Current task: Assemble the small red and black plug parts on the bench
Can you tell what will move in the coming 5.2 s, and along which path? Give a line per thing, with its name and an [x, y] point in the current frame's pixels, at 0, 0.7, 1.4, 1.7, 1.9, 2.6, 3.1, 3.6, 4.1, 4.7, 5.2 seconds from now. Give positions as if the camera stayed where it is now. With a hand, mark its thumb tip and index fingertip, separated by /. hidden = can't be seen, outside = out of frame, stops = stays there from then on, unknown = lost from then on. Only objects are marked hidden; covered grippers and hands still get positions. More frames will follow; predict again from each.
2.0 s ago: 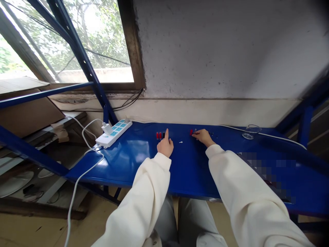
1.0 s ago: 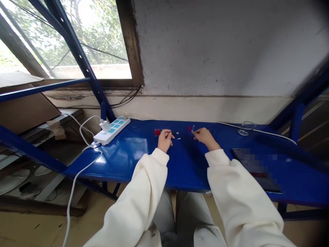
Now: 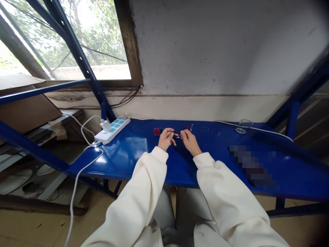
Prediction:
left hand: [175, 132]/[173, 131] [175, 131]/[174, 132] [172, 130]/[172, 139] [172, 130]/[173, 136] [174, 131]/[174, 132] [171, 131]/[172, 138] [171, 130]/[172, 139] [172, 130]/[172, 138] [172, 129]/[173, 135] [174, 131]/[174, 131] [172, 130]/[173, 130]

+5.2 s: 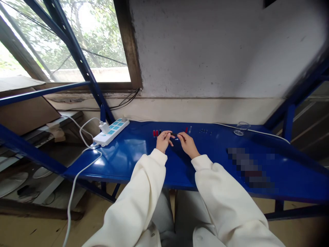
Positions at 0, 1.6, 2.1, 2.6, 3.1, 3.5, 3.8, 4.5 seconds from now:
black plug sleeve: [174, 134] [171, 135] [169, 133] [175, 137] [176, 138] [177, 138] [179, 137] [187, 133]
clear plastic tube: hidden hidden [177, 134] [178, 135] [179, 136] [183, 134] [185, 133] [190, 130]
left hand: [171, 132]/[172, 133] [175, 135]/[173, 136] [167, 130]/[167, 134] [175, 134]/[173, 137] [176, 136]/[175, 138] [176, 135]/[174, 138] [174, 135]/[172, 138] [176, 137]/[175, 141]

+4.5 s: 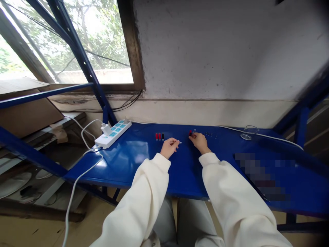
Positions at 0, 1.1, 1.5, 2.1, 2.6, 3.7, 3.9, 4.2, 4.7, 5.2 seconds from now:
black plug sleeve: [163, 136] [163, 136] [163, 136] [163, 136] hidden [178, 140] [178, 139] [178, 139] [175, 137] [172, 136]
left hand: [180, 141]/[178, 144] [180, 142]/[179, 145] [181, 143]/[179, 146] [173, 142]/[170, 132] [168, 140]/[163, 133] [179, 139]/[177, 139] [178, 139]/[177, 138] [177, 137]/[177, 138] [173, 134]/[174, 136] [175, 136]/[174, 136]
right hand: [190, 137]/[191, 138] [190, 137]/[191, 138] [195, 138]/[194, 138] [193, 138]/[194, 139] [195, 139]/[196, 141] [184, 138]/[185, 145] [184, 139]/[185, 145] [184, 139]/[184, 146] [185, 138]/[185, 145] [182, 141]/[181, 140]

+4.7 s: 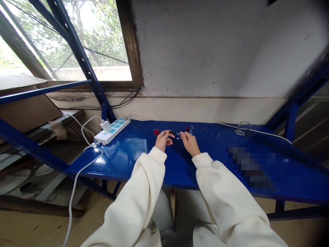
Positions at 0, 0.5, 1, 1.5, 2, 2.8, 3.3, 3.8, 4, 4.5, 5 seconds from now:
black plug sleeve: [172, 132] [170, 132] [168, 134] [171, 135] [183, 134] [187, 133] [187, 134] [187, 134] hidden hidden hidden
red plug sleeve: [158, 132] [158, 132] [158, 132] [158, 132] [158, 132] [158, 132] [158, 132] [165, 133] [168, 133] [176, 135] [176, 135]
clear plastic tube: [178, 134] [177, 134] [184, 135] [191, 135] [192, 133] stops
left hand: [170, 130]/[171, 132] [172, 132]/[171, 132] [173, 132]/[169, 133] [176, 134]/[173, 135] [186, 137]/[183, 136] [188, 136]/[187, 136] [183, 136]/[182, 132] [162, 135]/[158, 126] [160, 133]/[160, 130] [176, 135]/[176, 135] [176, 135]/[176, 135]
right hand: [182, 133]/[182, 140] [179, 136]/[178, 136] [186, 140]/[186, 138] [191, 137]/[193, 138] [191, 136]/[192, 137] [191, 136]/[192, 136] [191, 136]/[194, 136] [186, 135]/[188, 139] [183, 136]/[186, 140] [182, 135]/[182, 138] [182, 134]/[182, 140]

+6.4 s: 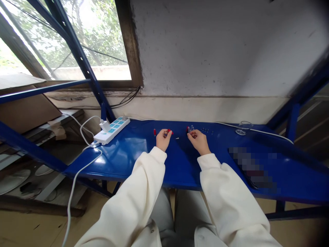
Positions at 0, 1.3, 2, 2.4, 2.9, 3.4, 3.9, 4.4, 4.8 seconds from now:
red plug sleeve: [169, 130] [187, 135] stops
red plug sleeve: [155, 132] [155, 132] [155, 132] [154, 132] [170, 133] [173, 133] [174, 132] [186, 136] [188, 139]
clear plastic tube: hidden hidden hidden hidden [176, 136] [178, 137] [179, 137] [194, 139] [194, 140]
left hand: [172, 131]/[170, 132] [189, 138]/[186, 138] [158, 131]/[146, 126] [159, 131]/[151, 128] [173, 132]/[172, 132] [175, 134]/[174, 133] [176, 132]/[175, 132] [192, 138]/[188, 139] [192, 141]/[188, 142]
right hand: [189, 134]/[190, 135] [192, 139]/[193, 139] [192, 139]/[195, 138] [184, 139]/[187, 144] [180, 138]/[181, 141] [179, 138]/[177, 139] [180, 139]/[179, 139] [193, 141]/[193, 141] [193, 142]/[194, 141]

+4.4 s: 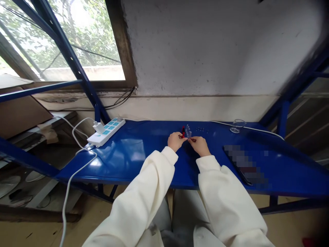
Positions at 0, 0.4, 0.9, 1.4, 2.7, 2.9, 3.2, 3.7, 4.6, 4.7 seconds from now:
red plug sleeve: [181, 136] [184, 139] [183, 139] [175, 133] [170, 133] [169, 133] [169, 135] [166, 133] [150, 132] [150, 132]
left hand: [187, 138]/[183, 138] [188, 140]/[184, 141] [184, 140]/[185, 136] [174, 133]/[173, 133] [167, 132]/[169, 130] [168, 133]/[168, 130] [167, 132]/[166, 131] [170, 135]/[169, 136] [151, 136]/[150, 136] [151, 136]/[150, 136]
right hand: [189, 140]/[188, 141] [189, 141]/[189, 140] [189, 142]/[190, 141] [186, 139]/[186, 139] [172, 138]/[173, 138] [171, 138]/[172, 138] [170, 138]/[171, 138] [171, 137]/[171, 137] [191, 128]/[193, 124] [195, 129]/[198, 124]

